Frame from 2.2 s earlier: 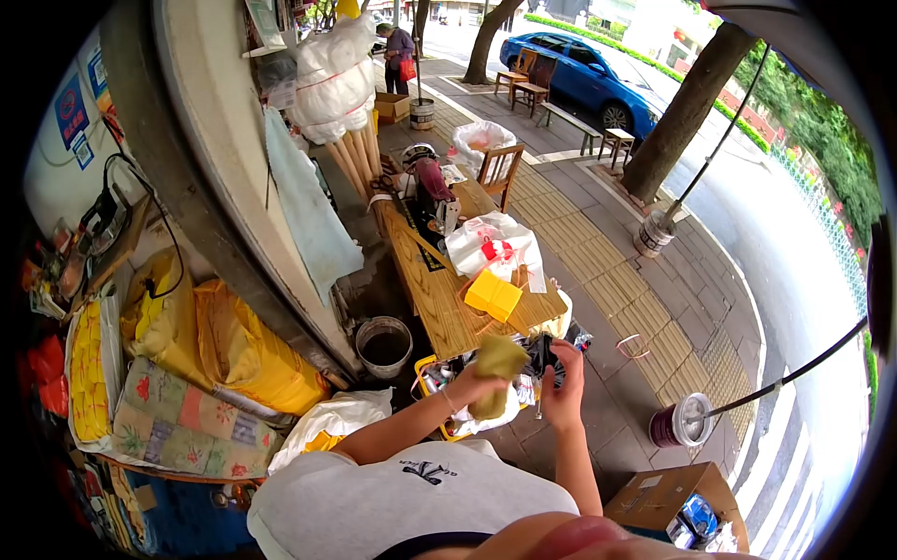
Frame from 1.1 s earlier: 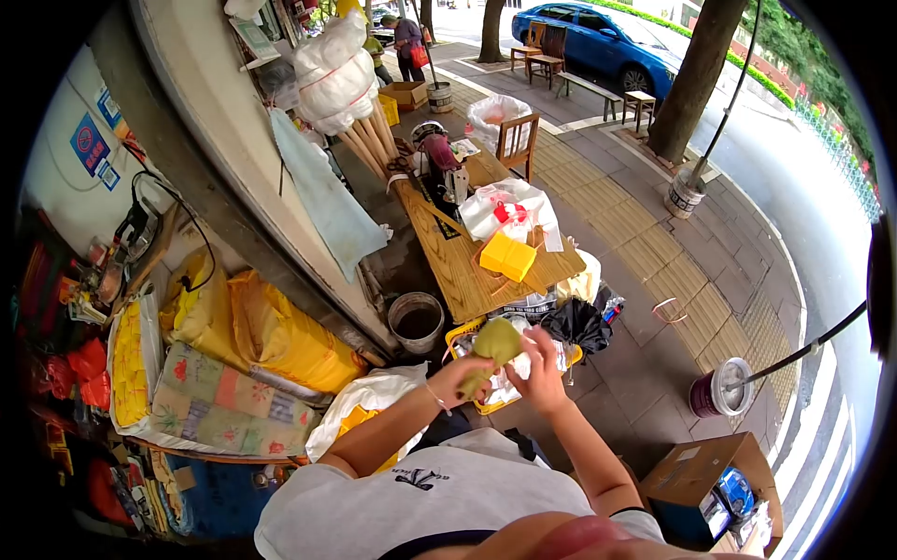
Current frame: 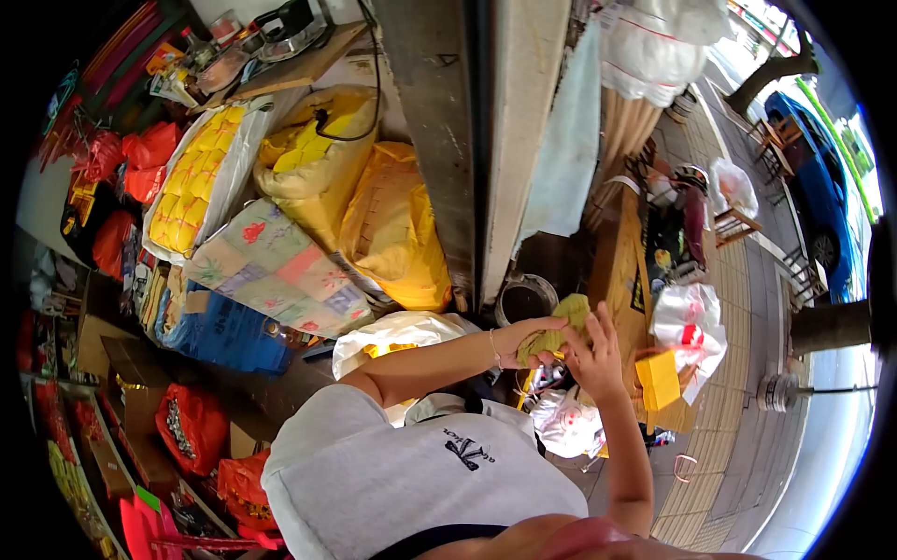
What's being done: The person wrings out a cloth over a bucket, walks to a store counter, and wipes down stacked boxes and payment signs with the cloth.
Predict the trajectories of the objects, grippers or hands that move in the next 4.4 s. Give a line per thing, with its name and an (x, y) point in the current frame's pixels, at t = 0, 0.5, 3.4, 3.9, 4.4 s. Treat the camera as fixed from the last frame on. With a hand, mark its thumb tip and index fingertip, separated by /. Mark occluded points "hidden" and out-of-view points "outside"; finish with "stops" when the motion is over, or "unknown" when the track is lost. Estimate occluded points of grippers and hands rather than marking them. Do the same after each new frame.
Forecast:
yellow-green cloth: (558, 328) (561, 325) hidden (547, 291) (571, 353)
left hand: (565, 317)/(574, 330) (564, 337)/(570, 328) unknown
right hand: (569, 340)/(573, 320) (571, 312)/(567, 305) unknown

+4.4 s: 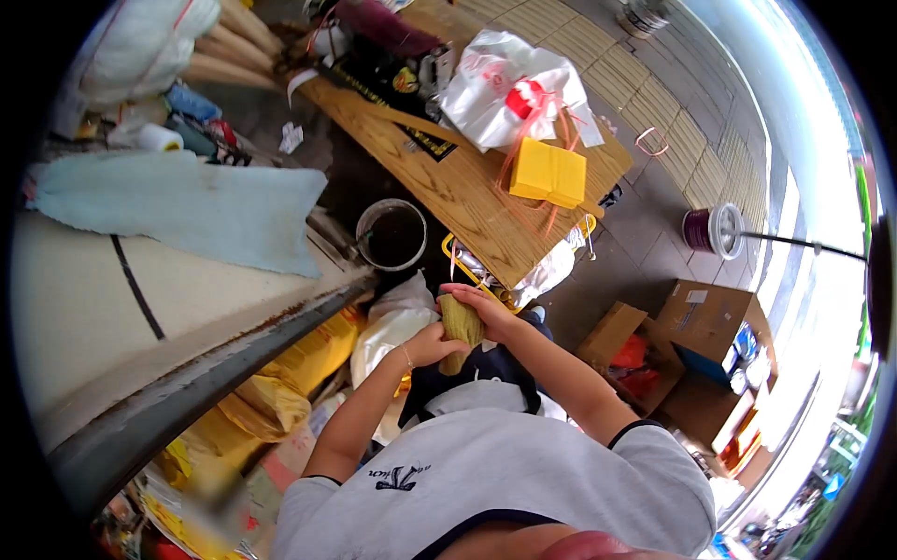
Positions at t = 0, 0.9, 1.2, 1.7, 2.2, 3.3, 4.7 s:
yellow-green cloth: (458, 330) (605, 314) (638, 310) (651, 339) (679, 361) (725, 405) (793, 260)
left hand: (467, 344)/(464, 330) (586, 320)/(576, 302) (640, 334)/(631, 303) (635, 330)/(638, 315) (683, 371)/(680, 360) (727, 402)/(726, 396) (790, 227)/(786, 229)
right hand: (459, 285)/(445, 282) (610, 323)/(604, 304) (629, 355)/(640, 324) (670, 342)/(675, 326) (684, 377)/(690, 364) (725, 415)/(728, 408) (793, 289)/(793, 287)

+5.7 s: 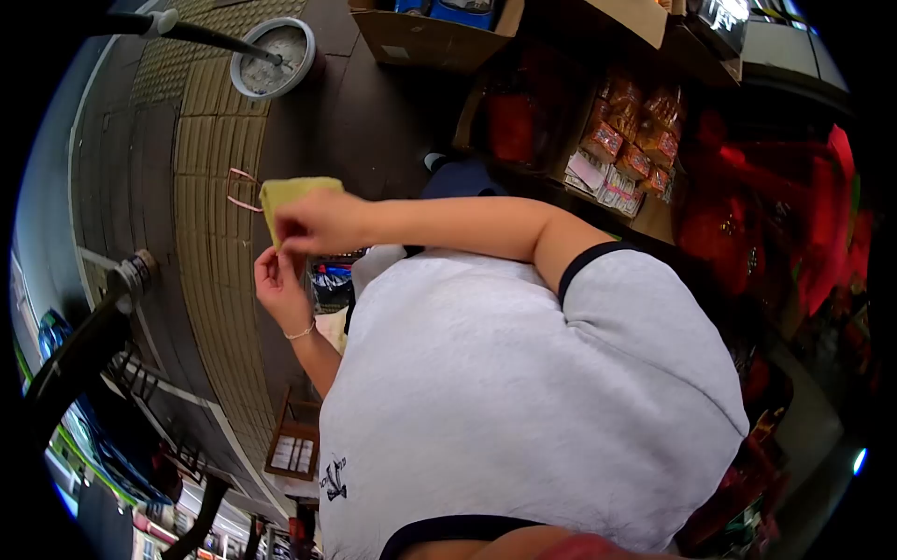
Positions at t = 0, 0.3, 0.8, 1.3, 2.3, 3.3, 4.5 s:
yellow-green cloth: (292, 199) (216, 272) (232, 402) (258, 440) (228, 460) (266, 500) (284, 524)
left hand: (279, 253)/(276, 249) (228, 296)/(228, 289) (251, 400)/(252, 396) (235, 434)/(232, 422) (231, 456)/(232, 460) (272, 507)/(276, 510) (279, 524)/(282, 524)
right hand: (292, 245)/(290, 234) (235, 303)/(230, 294) (243, 401)/(237, 402) (229, 424)/(225, 430) (221, 463)/(220, 468) (250, 492)/(251, 493) (279, 524)/(278, 523)

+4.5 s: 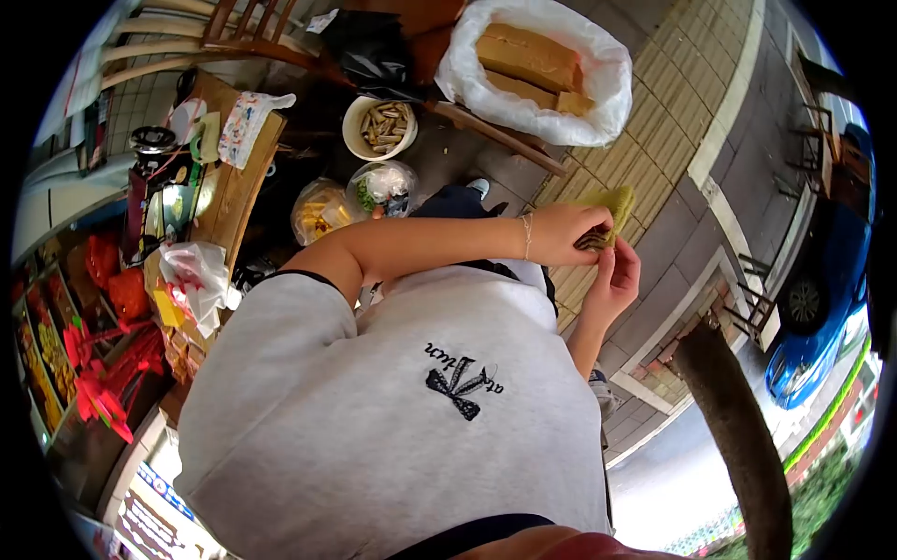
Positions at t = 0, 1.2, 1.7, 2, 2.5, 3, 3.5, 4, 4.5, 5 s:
yellow-green cloth: (603, 217) (778, 147) (805, 96) (797, 58) hidden hidden hidden hidden hidden hidden
left hand: (599, 253)/(607, 225) (780, 162)/(775, 156) (807, 95)/(805, 92) (798, 53)/(795, 50) unknown
right hand: (610, 244)/(617, 235) (781, 168)/(787, 169) (806, 108)/(808, 109) (800, 70)/(802, 69) unknown

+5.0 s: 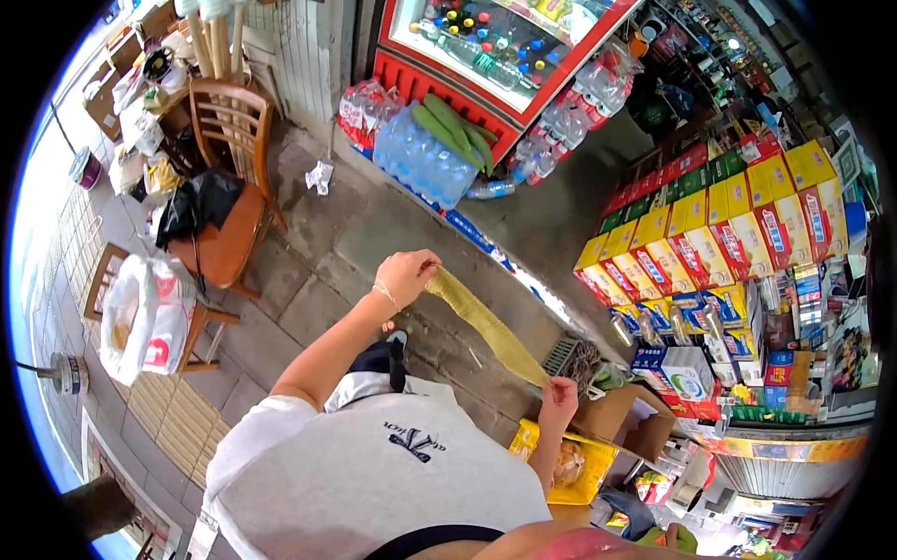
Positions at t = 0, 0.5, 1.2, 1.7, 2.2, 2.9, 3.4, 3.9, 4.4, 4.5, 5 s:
yellow-green cloth: (488, 326) (448, 253) (533, 230) (522, 232) (490, 259) (488, 254) (514, 244) (648, 166) (659, 167) (656, 157) (620, 104)
left hand: (432, 267)/(434, 260) (379, 214)/(375, 213) (528, 245)/(525, 244) (495, 259)/(496, 224) (493, 263)/(486, 242) (466, 249)/(462, 222) (504, 242)/(511, 225) (640, 150)/(635, 144) (644, 148)/(648, 138) (641, 138)/(643, 129) (594, 98)/(575, 74)
right hand: (545, 382)/(552, 379) (520, 278)/(525, 273) (537, 248)/(547, 237) (526, 242)/(529, 234) (523, 268)/(540, 254) (485, 274)/(501, 261) (526, 244)/(537, 227) (655, 182)/(654, 176) (666, 180)/(666, 170) (667, 172)/(665, 160) (632, 115)/(630, 103)

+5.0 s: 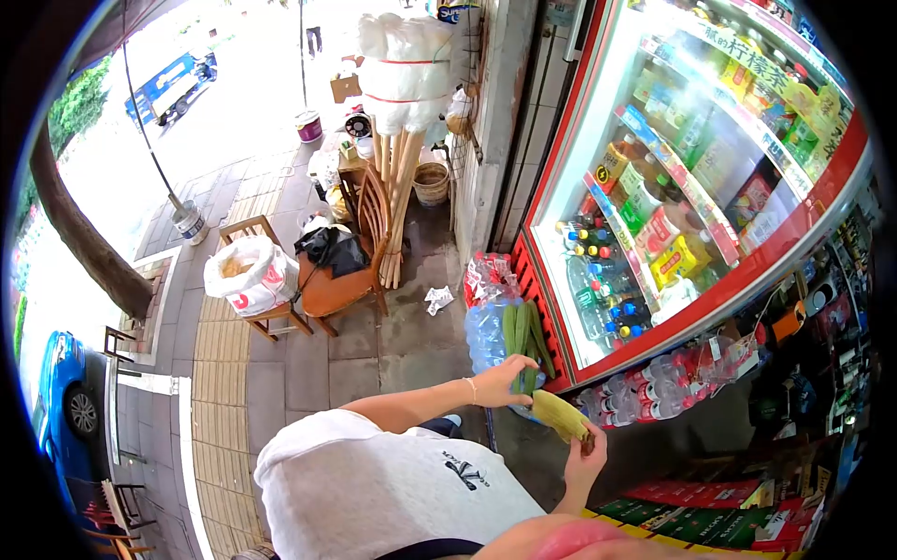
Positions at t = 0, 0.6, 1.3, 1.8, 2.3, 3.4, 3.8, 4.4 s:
yellow-green cloth: (561, 416) (546, 371) (652, 436) (763, 460) (775, 404) (800, 452) (810, 483) (803, 499)
left hand: (526, 398)/(535, 366) (516, 369)/(535, 349) (648, 417)/(640, 418) (762, 436)/(763, 435) (776, 376)/(771, 383) (799, 446)/(799, 442) (815, 475)/(814, 476) (818, 492)/(813, 498)
right hand: (572, 432)/(582, 419) (567, 387)/(578, 377) (659, 457)/(670, 450) (762, 480)/(768, 480) (783, 420)/(779, 425) (802, 454)/(806, 459) (813, 490)/(808, 487) (795, 517)/(785, 517)

